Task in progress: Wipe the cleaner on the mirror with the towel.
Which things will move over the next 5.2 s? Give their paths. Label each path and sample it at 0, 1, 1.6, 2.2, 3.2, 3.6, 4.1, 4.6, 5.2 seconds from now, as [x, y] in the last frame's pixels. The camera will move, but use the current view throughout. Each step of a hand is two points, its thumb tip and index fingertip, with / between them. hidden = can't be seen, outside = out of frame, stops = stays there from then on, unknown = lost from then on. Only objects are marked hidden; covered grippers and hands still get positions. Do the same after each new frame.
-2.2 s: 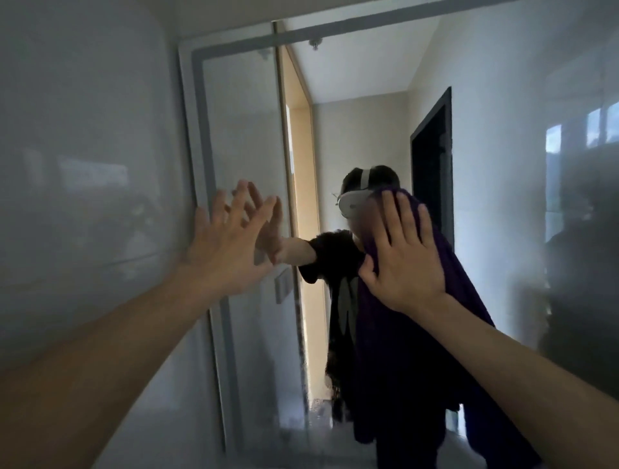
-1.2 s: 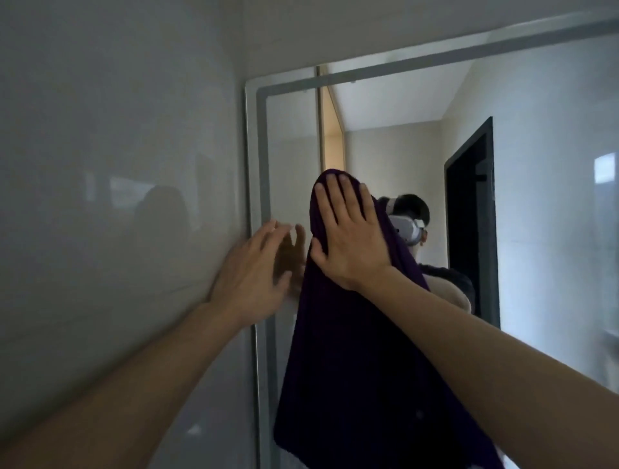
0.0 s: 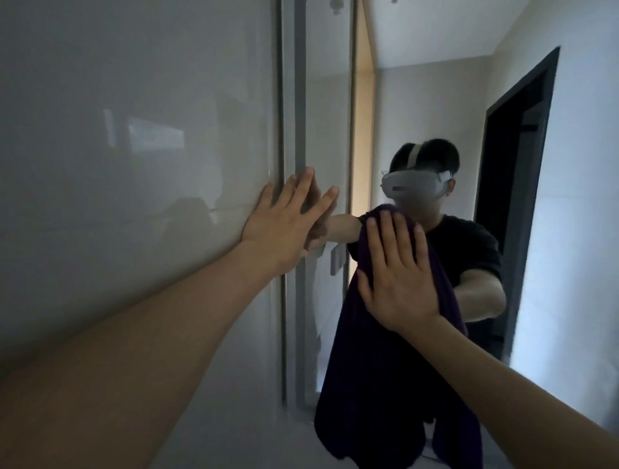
purple towel: [392, 353] outside outside outside outside outside outside outside outside
left hand: [313, 247]/[335, 181] [492, 261]/[500, 194] [584, 317]/outside outside outside outside [493, 358]/[537, 295] [497, 356]/[538, 291] [434, 310]/[436, 245]
right hand: [361, 268]/[375, 220] [581, 311]/outside outside outside outside outside [568, 407]/outside [552, 455]/[520, 405] [446, 376]/[467, 335]

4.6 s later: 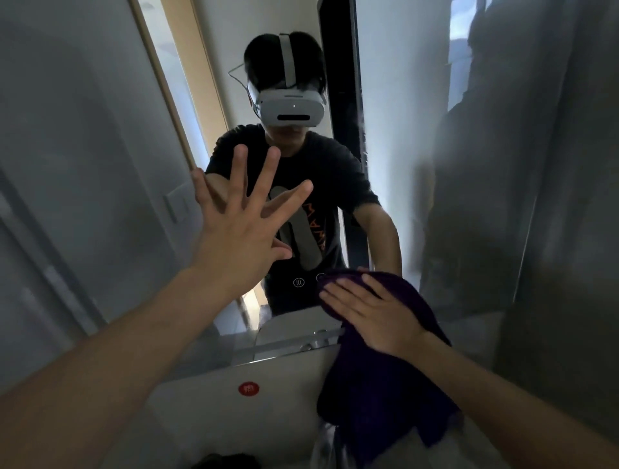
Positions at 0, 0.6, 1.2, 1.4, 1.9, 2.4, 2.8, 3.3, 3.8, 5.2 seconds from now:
purple towel: [382, 372] [290, 348] [287, 364] [253, 346] [177, 389] [215, 379] [144, 377] [131, 414] [211, 394] [312, 294]
left hand: [292, 251]/[302, 176] [216, 227]/[185, 152] [215, 225]/[183, 154] [212, 224]/[184, 153] [117, 256]/[48, 186] [118, 259]/[54, 190] [109, 253]/[52, 186] [112, 253]/[54, 189] [110, 253]/[53, 190] [111, 270]/[37, 183]
right hand: [358, 311]/[325, 284] [259, 286]/[263, 241] [296, 304]/[263, 270] [260, 253]/[246, 204] [191, 321]/[157, 279] [247, 311]/[211, 281] [167, 344]/[125, 279] [131, 375]/[101, 328] [219, 355]/[167, 336] [305, 233]/[289, 168]

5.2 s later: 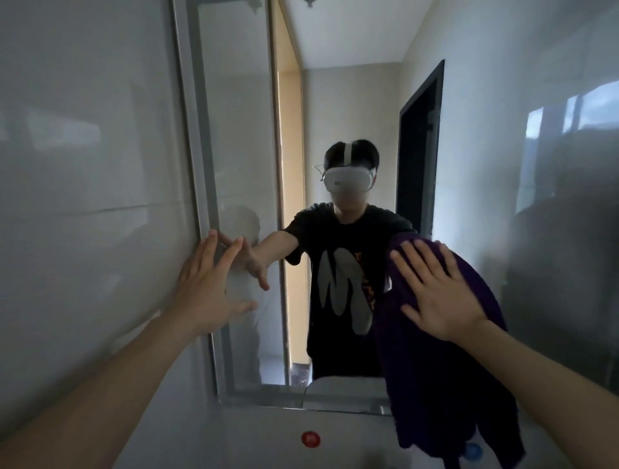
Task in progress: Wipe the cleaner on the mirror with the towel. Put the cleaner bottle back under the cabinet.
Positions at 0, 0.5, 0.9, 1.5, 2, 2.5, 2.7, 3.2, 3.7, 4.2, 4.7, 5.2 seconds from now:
purple towel: [445, 353] [530, 368] outside hidden outside outside outside outside stops
left hand: [259, 300]/[235, 232] [325, 312]/[307, 246] [435, 303]/[401, 248] [519, 357]/[516, 352] [576, 411]/[574, 416] outside outside outside outside outside outside outside
right hand: [402, 304]/[398, 251] [486, 260]/[502, 224] [576, 235]/[547, 265] outside outside/[581, 457] outside outside outside outside outside outside outside

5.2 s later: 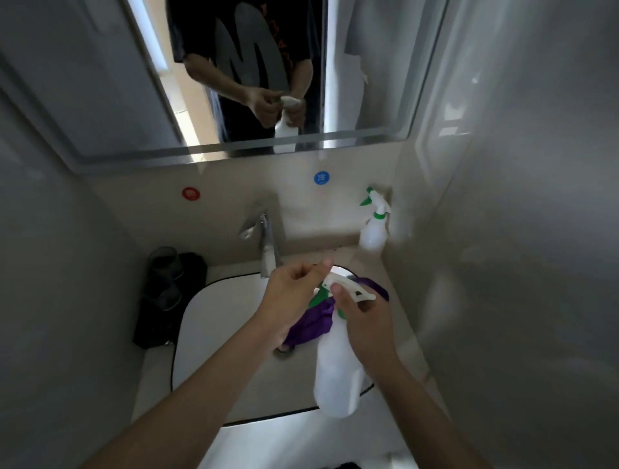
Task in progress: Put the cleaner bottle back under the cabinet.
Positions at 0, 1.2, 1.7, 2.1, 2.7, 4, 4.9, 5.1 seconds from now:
white spray bottle with green trigger: [339, 356] [230, 370] [221, 374] [221, 377] [227, 381] [222, 406] [216, 446] outside
left hand: [331, 259]/[323, 286] [239, 281]/[237, 307] [239, 271]/[228, 306] [240, 272]/[230, 306] [242, 270]/[234, 304] [244, 275]/[251, 305] [238, 307]/[244, 296] [244, 348]/[250, 336]
right hand: [335, 285]/[333, 300] [258, 295]/[256, 318] [257, 295]/[256, 320] [258, 296]/[256, 320] [259, 296]/[258, 319] [261, 299]/[258, 322] [260, 304]/[252, 335] [272, 341]/[263, 375]

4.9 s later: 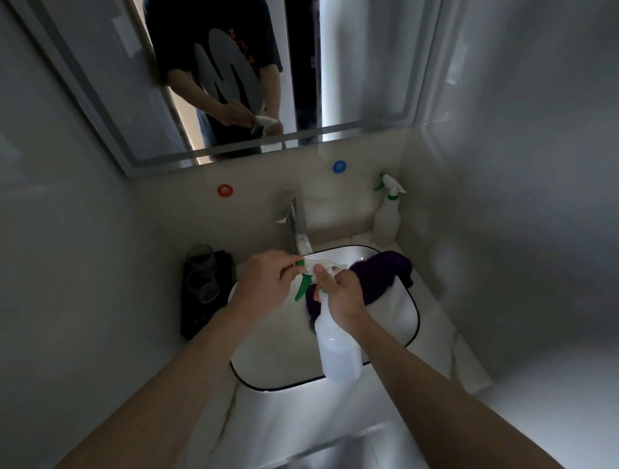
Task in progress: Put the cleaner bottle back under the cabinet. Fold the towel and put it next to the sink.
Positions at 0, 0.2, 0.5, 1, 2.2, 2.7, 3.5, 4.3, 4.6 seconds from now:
white spray bottle with green trigger: [336, 331] [363, 364] outside outside [422, 453] [404, 420] hidden hidden hidden
left hand: [300, 266]/[301, 259] [319, 288]/[318, 284] [424, 366]/[412, 363] outside outside/[405, 463] [395, 455]/[390, 425] [364, 423]/[359, 388] outside/[447, 443] [457, 465]/[445, 418]
right hand: [315, 266]/[314, 290] [335, 288]/[335, 312] [429, 366]/[426, 394] outside outside/[436, 468] [392, 441]/[414, 425] [380, 416]/[390, 385] outside/[491, 468] outside/[488, 465]

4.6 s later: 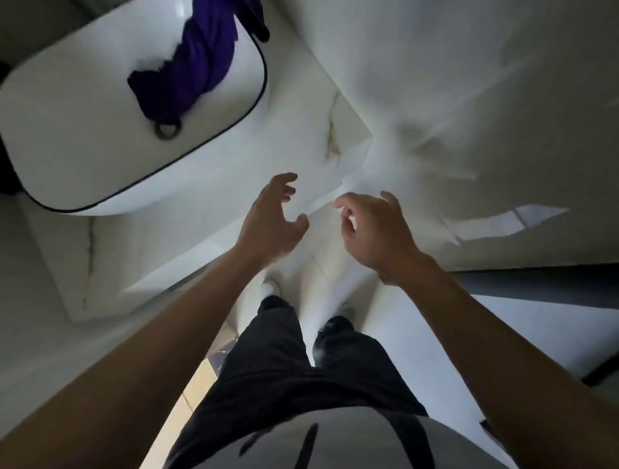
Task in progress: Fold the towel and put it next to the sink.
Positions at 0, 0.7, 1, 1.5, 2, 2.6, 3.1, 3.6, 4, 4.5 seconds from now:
purple towel: [193, 63] [193, 63] [193, 63] [198, 41] outside outside outside outside outside outside
left hand: [304, 215]/[294, 176] [170, 122]/[168, 97] [192, 76]/[190, 64] [204, 61]/[201, 65] outside outside unknown
right hand: [348, 219]/[340, 206] [224, 87]/[216, 82] [222, 62]/[213, 54] [227, 27]/[217, 27] [211, 55]/[207, 59] [152, 63]/[154, 93] outside outside outside outside

